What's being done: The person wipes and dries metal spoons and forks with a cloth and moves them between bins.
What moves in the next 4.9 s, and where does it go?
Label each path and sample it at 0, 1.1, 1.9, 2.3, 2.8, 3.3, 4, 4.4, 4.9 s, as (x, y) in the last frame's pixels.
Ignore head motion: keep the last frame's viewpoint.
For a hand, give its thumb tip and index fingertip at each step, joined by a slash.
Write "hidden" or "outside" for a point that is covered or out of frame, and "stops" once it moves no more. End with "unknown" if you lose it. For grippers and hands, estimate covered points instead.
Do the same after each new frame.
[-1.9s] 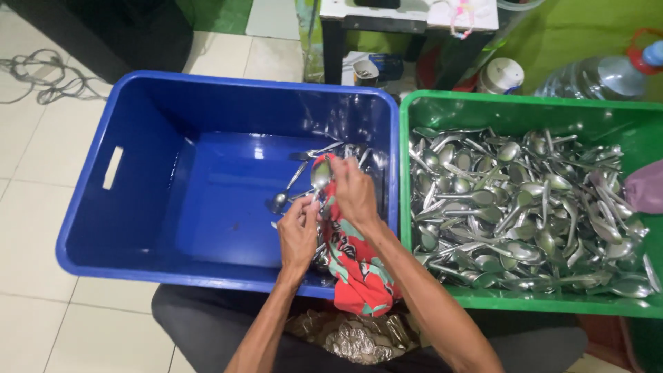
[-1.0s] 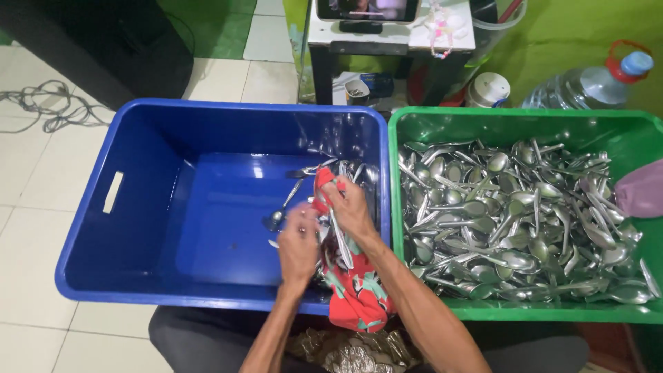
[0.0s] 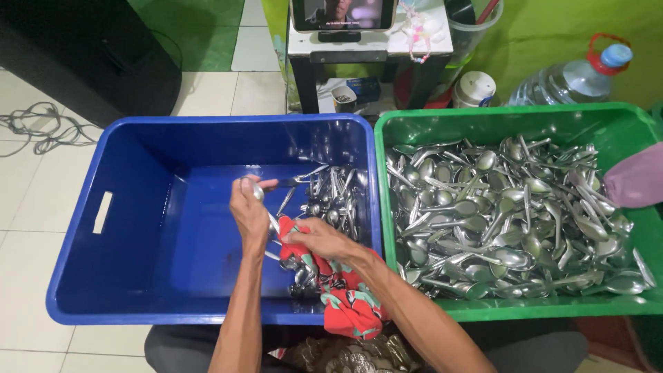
red floral cloth: (340, 288) (345, 280) (346, 277) (347, 276) (346, 256) (346, 250) (330, 238) (318, 260) (334, 266)
metal spoon: (269, 212) (302, 219) (303, 212) (311, 215) (290, 203) (296, 204) (256, 188) (238, 179) (286, 201)
left hand: (250, 178)/(263, 180) (296, 220)/(306, 225) (302, 220)/(303, 216) (308, 226)/(314, 226) (303, 217)/(298, 215) (311, 208)/(313, 208) (261, 193)/(286, 198) (251, 192)/(271, 182) (313, 219)/(305, 226)
right hand: (284, 238)/(283, 245) (309, 199)/(307, 190) (316, 186)/(321, 175) (321, 185)/(328, 191) (351, 174)/(329, 172) (351, 192)/(331, 179) (399, 142)/(401, 132) (331, 235)/(325, 226) (349, 242)/(347, 223)

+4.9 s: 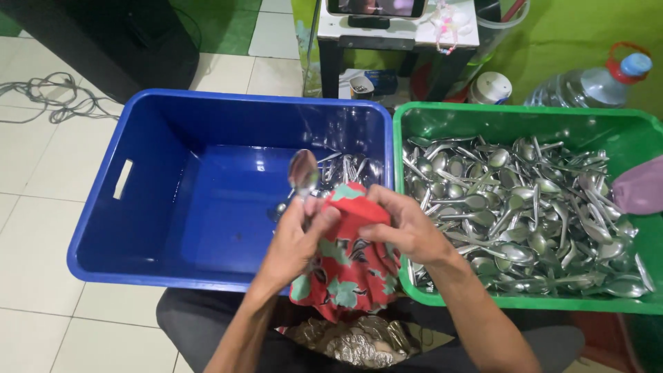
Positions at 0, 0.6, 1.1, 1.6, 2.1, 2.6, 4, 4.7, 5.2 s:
red floral cloth: (345, 254) (464, 236) (379, 247) (375, 252) (364, 258) (376, 252) (375, 250) (381, 243) (379, 260)
metal spoon: (302, 186) (289, 201) (301, 212) (300, 199) (311, 190) (302, 199) (266, 183) (302, 214) hidden
left hand: (328, 206)/(318, 213) (299, 213)/(309, 206) (299, 209)/(313, 217) (298, 211)/(308, 211) (306, 213)/(304, 196) (283, 175)/(301, 170) (281, 181)/(290, 174) (296, 222)/(297, 219) (373, 226)/(364, 169)
right hand: (362, 231)/(361, 213) (490, 184)/(483, 145) (307, 202)/(309, 190) (332, 171)/(334, 161) (310, 184)/(326, 166) (321, 183)/(324, 173) (305, 209)/(317, 205) (315, 199)/(317, 192) (321, 231)/(322, 223)

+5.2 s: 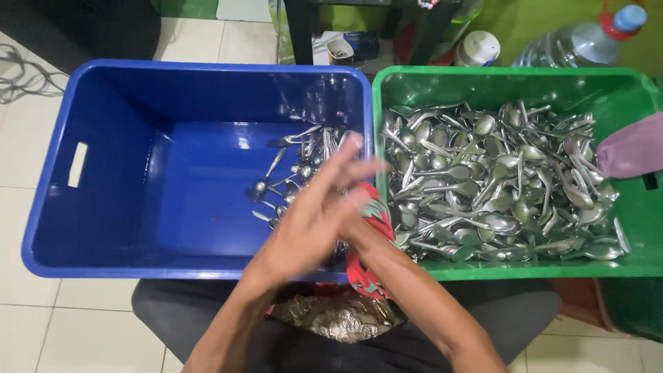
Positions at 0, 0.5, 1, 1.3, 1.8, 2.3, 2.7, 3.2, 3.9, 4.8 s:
red floral cloth: (371, 233) (368, 230) (364, 221) (367, 231) (369, 238) (366, 240) (349, 248) (357, 239) stops
metal spoon: hidden hidden hidden hidden hidden (262, 214) (287, 201) (286, 215) (286, 211) (288, 209)
right hand: (310, 207)/(310, 198) (298, 214)/(308, 210) (299, 214)/(307, 209) (311, 213)/(313, 212) (313, 215)/(312, 220) (303, 223)/(308, 219) (353, 218)/(347, 208) (292, 194)/(294, 184) (298, 204)/(303, 193) (306, 184)/(310, 181)

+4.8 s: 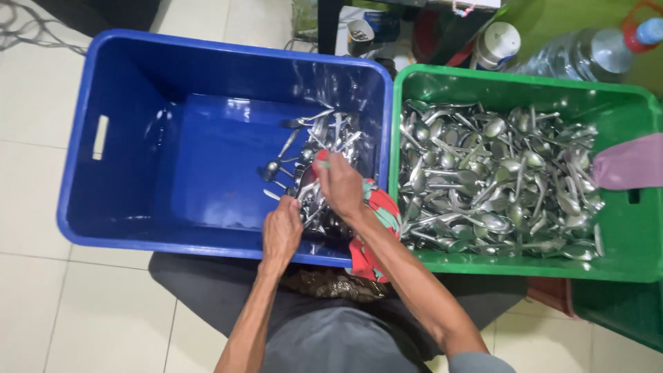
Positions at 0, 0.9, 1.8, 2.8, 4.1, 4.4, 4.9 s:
red floral cloth: (373, 226) (361, 230) (376, 225) (379, 230) (371, 235) (351, 217) (354, 215)
metal spoon: (305, 192) (320, 168) (313, 186) (310, 188) (303, 191) (304, 199) (332, 129)
left hand: (294, 202)/(296, 208) (329, 193)/(318, 185) (306, 192)/(313, 185) (306, 198)/(299, 183) (300, 209)/(287, 170) (296, 216)/(283, 166) (322, 173)/(316, 161)
right hand: (324, 168)/(328, 165) (330, 162)/(335, 161) (320, 178)/(320, 172) (327, 170)/(327, 160) (327, 168)/(320, 166) (335, 166)/(333, 170) (349, 150)/(341, 147)

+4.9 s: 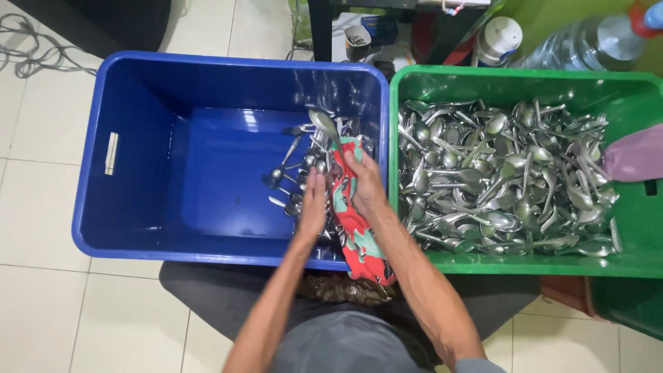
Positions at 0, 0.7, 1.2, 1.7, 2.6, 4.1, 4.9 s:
red floral cloth: (355, 218) (364, 226) (371, 239) (371, 238) (366, 237) (377, 236) (372, 233)
metal spoon: (329, 135) (316, 139) (288, 167) (309, 195) (307, 203) (295, 189) (311, 206)
left hand: (322, 178)/(317, 166) (328, 202)/(325, 194) (285, 174)/(295, 183) (309, 198)/(311, 210) (290, 174)/(314, 164) (277, 164)/(282, 170) (299, 184)/(323, 172)
right hand: (346, 154)/(339, 152) (340, 154)/(338, 154) (325, 172)/(323, 159) (315, 185)/(308, 170) (315, 181)/(315, 176) (320, 207)/(322, 189) (315, 183)/(316, 175)

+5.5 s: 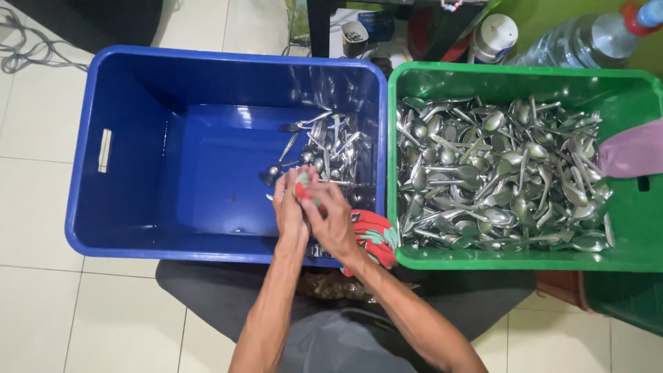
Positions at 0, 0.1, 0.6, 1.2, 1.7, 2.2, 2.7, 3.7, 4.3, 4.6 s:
red floral cloth: (368, 236) (373, 234) (372, 229) (364, 238) (350, 229) (365, 224) (369, 230) (364, 237) (371, 233) (370, 230)
metal spoon: hidden hidden hidden (300, 186) (284, 192) (310, 199) (291, 183) hidden hidden hidden
left hand: (293, 174)/(298, 171) (291, 175)/(293, 175) (291, 186)/(315, 177) (289, 170)/(297, 165) (263, 160)/(290, 149) (297, 177)/(308, 170) (268, 159)/(279, 153) (386, 191)/(364, 144) (317, 151)/(319, 141) (331, 163)/(331, 155)
right hand: (305, 199)/(306, 190) (306, 212)/(306, 201) (311, 192)/(314, 187) (307, 206)/(307, 205) (325, 198)/(321, 192) (329, 170)/(330, 168) (316, 212)/(322, 204) (318, 209)/(316, 190) (316, 230)/(316, 221) (316, 230)/(310, 224)

